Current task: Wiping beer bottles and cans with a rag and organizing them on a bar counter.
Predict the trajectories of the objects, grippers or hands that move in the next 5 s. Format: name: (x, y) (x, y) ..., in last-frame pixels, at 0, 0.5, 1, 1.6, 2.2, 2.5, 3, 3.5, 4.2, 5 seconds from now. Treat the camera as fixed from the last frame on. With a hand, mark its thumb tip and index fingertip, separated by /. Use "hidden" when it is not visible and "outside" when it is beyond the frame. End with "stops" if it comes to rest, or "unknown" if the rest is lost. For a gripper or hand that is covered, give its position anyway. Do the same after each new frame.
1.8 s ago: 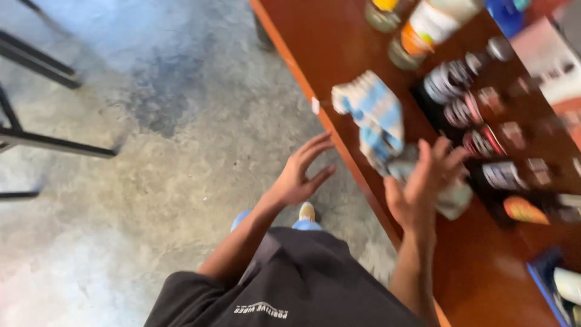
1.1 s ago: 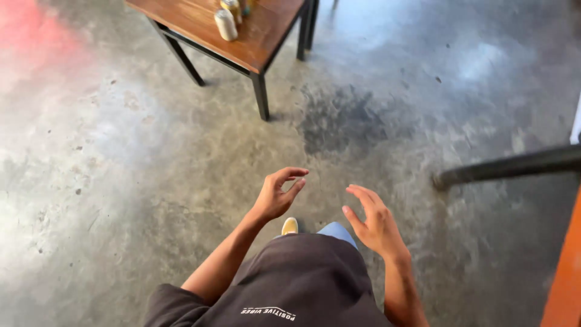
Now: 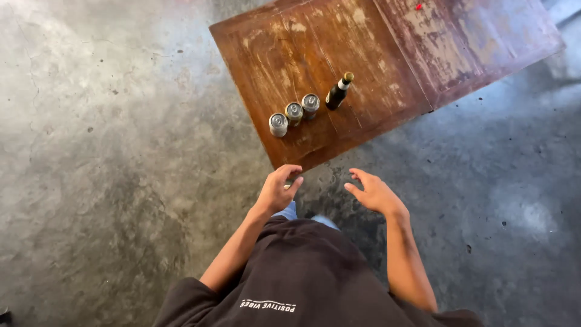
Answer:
green beer bottle with gold cap: (339, 93) (339, 93) (288, 72) (295, 64) (278, 165) (258, 254) outside outside outside outside
silver can with teal base: (310, 106) (310, 106) (266, 81) (313, 90) (309, 196) (295, 297) outside outside outside outside
left hand: (302, 176)/(301, 166) (295, 107)/(290, 82) (269, 92)/(267, 79) (315, 95)/(299, 92) (308, 188)/(293, 199) (295, 277)/(283, 301) outside outside outside outside
right hand: (349, 182)/(353, 169) (319, 106)/(333, 82) (292, 76)/(287, 58) (305, 70)/(291, 67) (293, 167)/(277, 173) (276, 263)/(258, 269) outside outside outside outside

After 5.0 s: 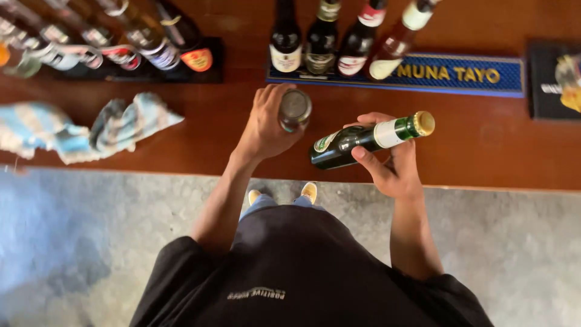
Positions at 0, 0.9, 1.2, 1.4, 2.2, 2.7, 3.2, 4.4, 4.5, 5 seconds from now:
green beer bottle with gold cap: (363, 142) (206, 176) (176, 194) (170, 188) (212, 190) (298, 231) (332, 271) (313, 220) (313, 215) (352, 207)
silver can with teal base: (294, 109) (416, 175) stops
faded grey-blue striped rag: (134, 123) (134, 123) (185, 144) (199, 145) (195, 232) (309, 279) (340, 224) (311, 232) (327, 218) (362, 235)
left hand: (300, 128)/(296, 86) (242, 198)/(213, 174) (170, 208)/(183, 189) (166, 202)/(178, 178) (206, 209)/(220, 186) (291, 251)/(298, 232) (313, 270)/(337, 266) (289, 235)/(297, 230) (299, 244)/(301, 231) (319, 224)/(329, 236)
right hand: (351, 150)/(358, 123) (221, 153)/(214, 129) (229, 136)/(222, 117) (255, 131)/(249, 122) (239, 224)/(254, 199) (296, 256)/(322, 206) (347, 188)/(326, 191) (312, 219)/(316, 205) (336, 209)/(334, 189) (343, 231)/(350, 211)

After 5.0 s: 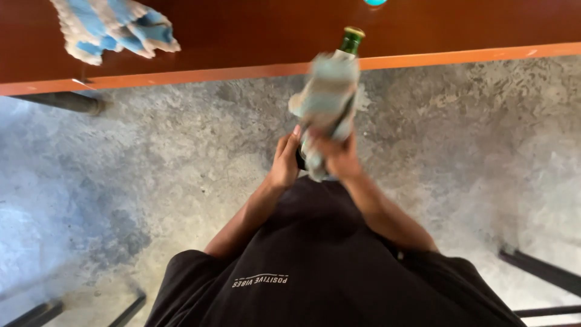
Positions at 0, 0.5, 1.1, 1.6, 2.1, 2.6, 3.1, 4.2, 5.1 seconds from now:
green beer bottle with gold cap: (329, 107) (346, 104) (277, 149) (298, 129) (330, 129) (424, 127) (504, 106) outside outside
faded grey-blue striped rag: (327, 104) (346, 115) (300, 164) (324, 159) (334, 155) (434, 134) (569, 68) outside outside
left hand: (298, 129)/(312, 143) (333, 130)/(331, 156) (224, 106)/(238, 104) (235, 99)/(248, 97) (333, 90)/(342, 80) (431, 159)/(413, 112) (517, 162)/(483, 78) (476, 20)/outside (482, 21)/outside
right hand: (323, 132)/(328, 113) (338, 146)/(342, 122) (314, 153)/(303, 150) (316, 138)/(304, 143) (318, 155)/(326, 124) (440, 123)/(433, 123) (535, 85)/(526, 82) outside outside

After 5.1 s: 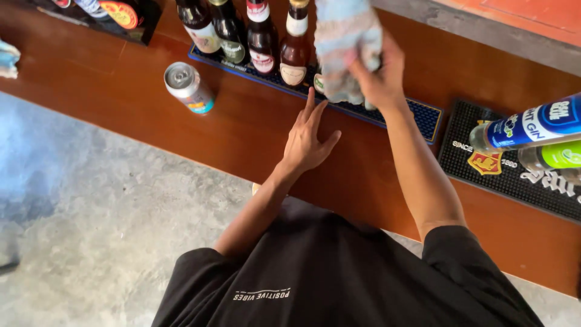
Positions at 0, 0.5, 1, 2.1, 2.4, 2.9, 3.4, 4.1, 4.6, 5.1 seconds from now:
green beer bottle with gold cap: (329, 73) (341, 58) (340, 65) (354, 92) stops
silver can with teal base: (189, 88) (189, 88) (189, 88) (200, 103) (209, 120) (197, 128) (204, 134) (273, 180) (279, 182) (240, 202)
faded grey-blue striped rag: (348, 47) (360, 91) (349, 98) (308, 137) (258, 119) (237, 134) (258, 130) (299, 150) (310, 170) (277, 169)
left hand: (335, 135)/(325, 102) (338, 139)/(328, 106) (339, 141)/(328, 107) (237, 110)/(189, 82) (237, 135)/(220, 96) (185, 136)/(227, 115) (157, 130)/(202, 105) (264, 181)/(276, 154) (270, 197)/(255, 164) (253, 206)/(231, 168)
right hand: (351, 59)/(360, 40) (348, 84)/(366, 36) (326, 86)/(342, 51) (341, 144)/(324, 116) (284, 125)/(273, 102) (213, 141)/(223, 130) (254, 146)/(267, 125) (285, 177)/(285, 147) (275, 195)/(280, 177) (250, 207)/(247, 181)

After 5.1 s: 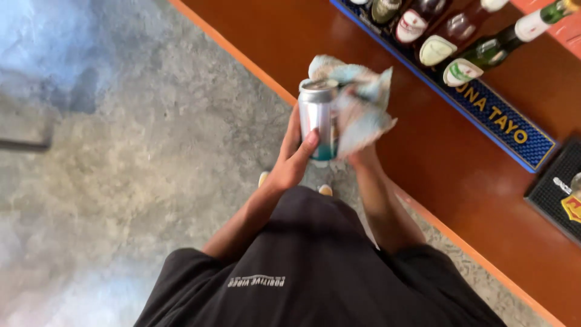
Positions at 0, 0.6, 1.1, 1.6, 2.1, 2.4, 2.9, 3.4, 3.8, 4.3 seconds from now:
silver can with teal base: (319, 120) (263, 90) (281, 113) (327, 153) (413, 153) (489, 157) (572, 198) outside (569, 136) (533, 84)
faded grey-blue striped rag: (359, 104) (311, 121) (334, 120) (367, 164) (414, 166) (426, 188) (479, 194) (492, 194) (481, 180) (448, 167)
left hand: (318, 135)/(306, 95) (278, 111)/(295, 99) (289, 121)/(303, 110) (332, 124)/(344, 154) (361, 166)/(356, 128) (396, 138)/(404, 123) (471, 211)/(483, 171) (465, 155)/(473, 122) (457, 149)/(459, 109) (434, 126)/(437, 84)
right hand: (317, 134)/(324, 108) (295, 122)/(305, 104) (326, 114)/(340, 102) (339, 168)/(377, 162) (379, 178)/(416, 156) (396, 183)/(417, 159) (512, 196)/(510, 172) (483, 194)/(498, 194) (489, 155)/(512, 158) (443, 111)/(476, 88)

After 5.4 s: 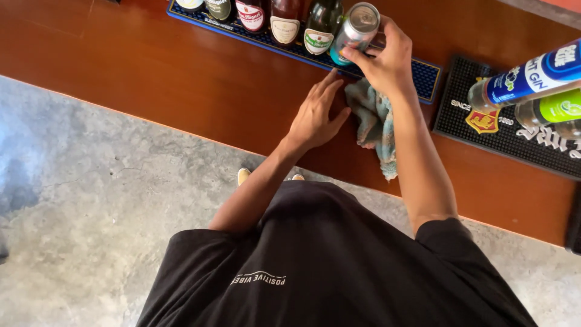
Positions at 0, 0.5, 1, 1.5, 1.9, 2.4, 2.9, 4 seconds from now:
silver can with teal base: (354, 34) (382, 72) (415, 98) (415, 98) (415, 98) hidden hidden hidden
faded grey-blue striped rag: (374, 123) (374, 123) (393, 133) (323, 161) (274, 170) (237, 103) hidden hidden
left hand: (346, 112)/(341, 81) (350, 116)/(347, 83) (368, 132)/(360, 101) (328, 169)/(301, 142) (252, 200)/(227, 184) (159, 236)/(144, 222) (109, 213)/(93, 211) outside
right hand: (345, 53)/(366, 19) (354, 60)/(372, 30) (384, 141)/(401, 114) (335, 151)/(328, 121) (287, 141)/(279, 108) (232, 90)/(231, 63) (107, 175)/(76, 165) outside

